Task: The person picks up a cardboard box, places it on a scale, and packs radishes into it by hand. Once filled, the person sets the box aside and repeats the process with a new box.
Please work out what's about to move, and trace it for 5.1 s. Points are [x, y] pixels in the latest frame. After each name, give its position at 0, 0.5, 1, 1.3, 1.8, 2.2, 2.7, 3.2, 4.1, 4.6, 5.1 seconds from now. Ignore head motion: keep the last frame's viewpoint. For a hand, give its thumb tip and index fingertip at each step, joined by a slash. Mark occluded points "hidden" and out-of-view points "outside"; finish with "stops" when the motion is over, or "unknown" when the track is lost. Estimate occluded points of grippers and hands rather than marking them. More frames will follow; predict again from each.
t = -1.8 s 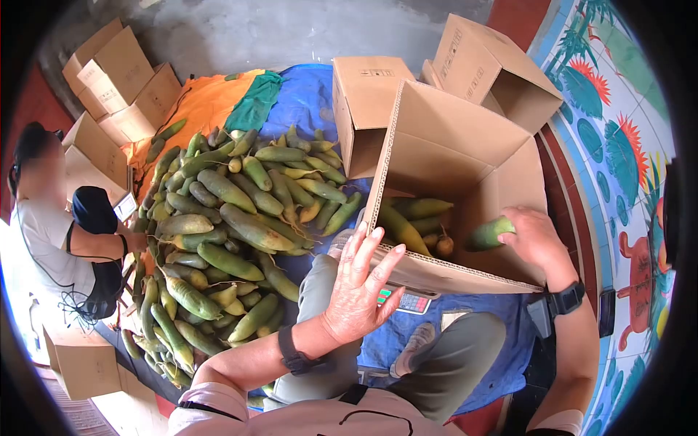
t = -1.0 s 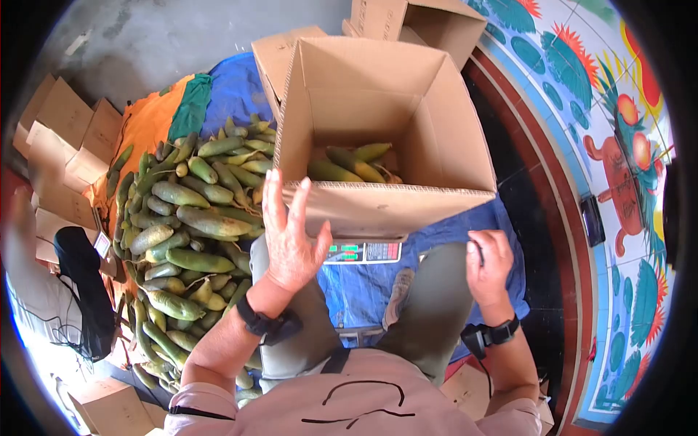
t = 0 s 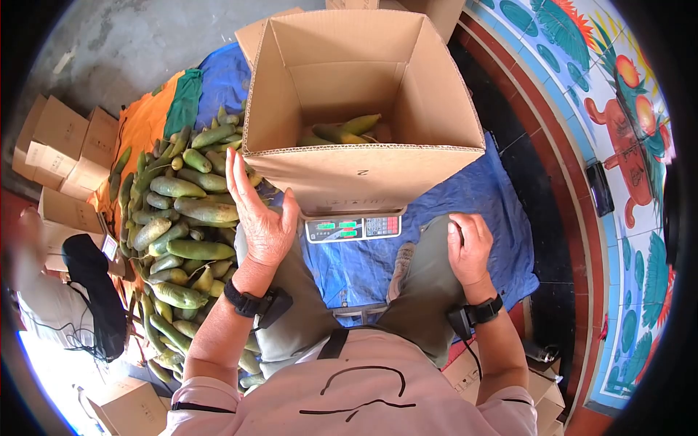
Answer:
empty cardboard box: [469, 373] [469, 373] [469, 373] [469, 373] [469, 373] [469, 373] [469, 373] [469, 373] [469, 373] [469, 373] [512, 420]

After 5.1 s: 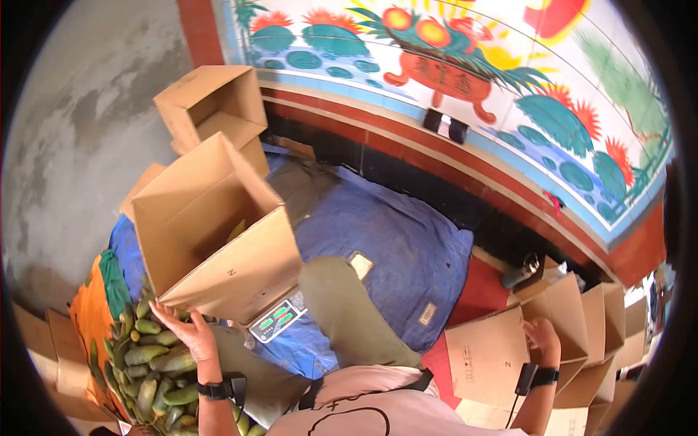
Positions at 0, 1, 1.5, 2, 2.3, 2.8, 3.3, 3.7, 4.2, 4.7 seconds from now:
empty cardboard box: [515, 343] [470, 154] [232, 4] [66, 134] [34, 179] [64, 195] [100, 199] [127, 175] [132, 165] [132, 165]
left hand: [189, 313]/[150, 302] [188, 323]/[148, 314] [186, 327]/[148, 314] [99, 249]/[74, 235] [37, 239]/[49, 229] [60, 225]/[71, 220] [95, 215]/[94, 215] [102, 199]/[97, 203] [129, 230]/[111, 223] [157, 291]/[160, 285]
right hand: [522, 329]/[532, 334] [570, 198]/[569, 175] outside [68, 108]/[73, 95] [48, 194]/[45, 181] [88, 208]/[81, 203] [122, 190]/[114, 191] [144, 164]/[136, 163] [285, 150]/[275, 143] [532, 296]/[535, 289]

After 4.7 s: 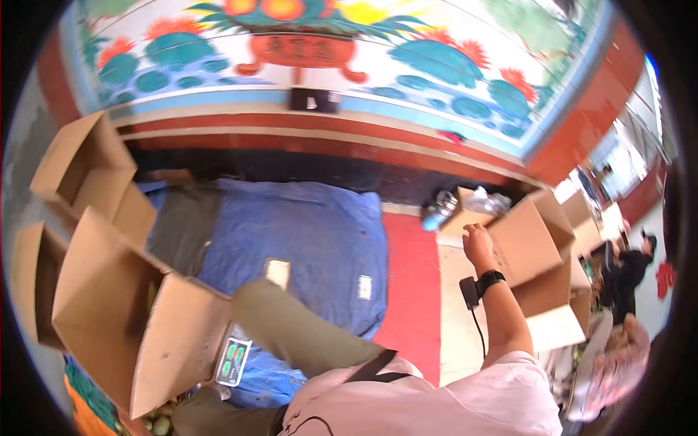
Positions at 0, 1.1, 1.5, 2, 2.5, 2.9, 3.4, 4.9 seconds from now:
empty cardboard box: [551, 305] [556, 308] [495, 309] [442, 236] [415, 209] stops
empty cardboard box: [529, 234] [529, 234] [529, 234] [529, 234] [529, 234] [529, 234] [533, 235] [574, 241]
left hand: [123, 397]/[122, 389] [136, 402]/[120, 397] [146, 403]/[127, 403] [154, 412]/[129, 410] [152, 409]/[129, 408] [158, 403]/[132, 408] [133, 399]/[111, 401] [149, 397]/[119, 408]
right hand: [463, 238]/[463, 230] [538, 293]/[538, 295] [501, 263]/[501, 263] [435, 188]/[438, 180] [413, 213]/[418, 201] [472, 238]/[479, 221] [536, 241]/[547, 231] [595, 249]/[600, 249]

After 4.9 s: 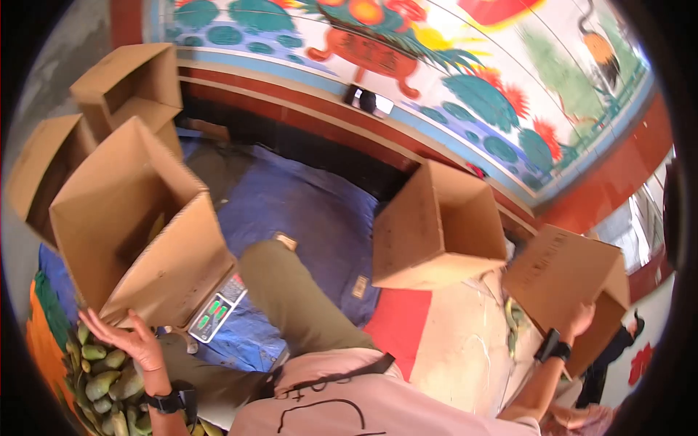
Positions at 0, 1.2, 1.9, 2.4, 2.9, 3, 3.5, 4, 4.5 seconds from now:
empty cardboard box: [436, 229] [436, 229] [436, 229] [436, 229] [436, 229] [436, 229] [438, 232] [413, 235] [362, 199]
empty cardboard box: [565, 289] outside [106, 39] [113, 40] stops
left hand: [125, 309]/[87, 308] [136, 324]/[93, 314] [133, 322]/[98, 307] [131, 320]/[93, 309] [122, 324]/[81, 322] [122, 325]/[82, 322] [126, 325]/[89, 318] [133, 321]/[97, 317] [134, 324]/[96, 315]
right hand: [583, 302]/[587, 303] outside [100, 53]/[109, 48] [108, 74]/[113, 67] [363, 160]/[364, 153] [411, 180]/[415, 172] [425, 229]/[430, 228] [437, 237]/[439, 235] [394, 225]/[395, 218]

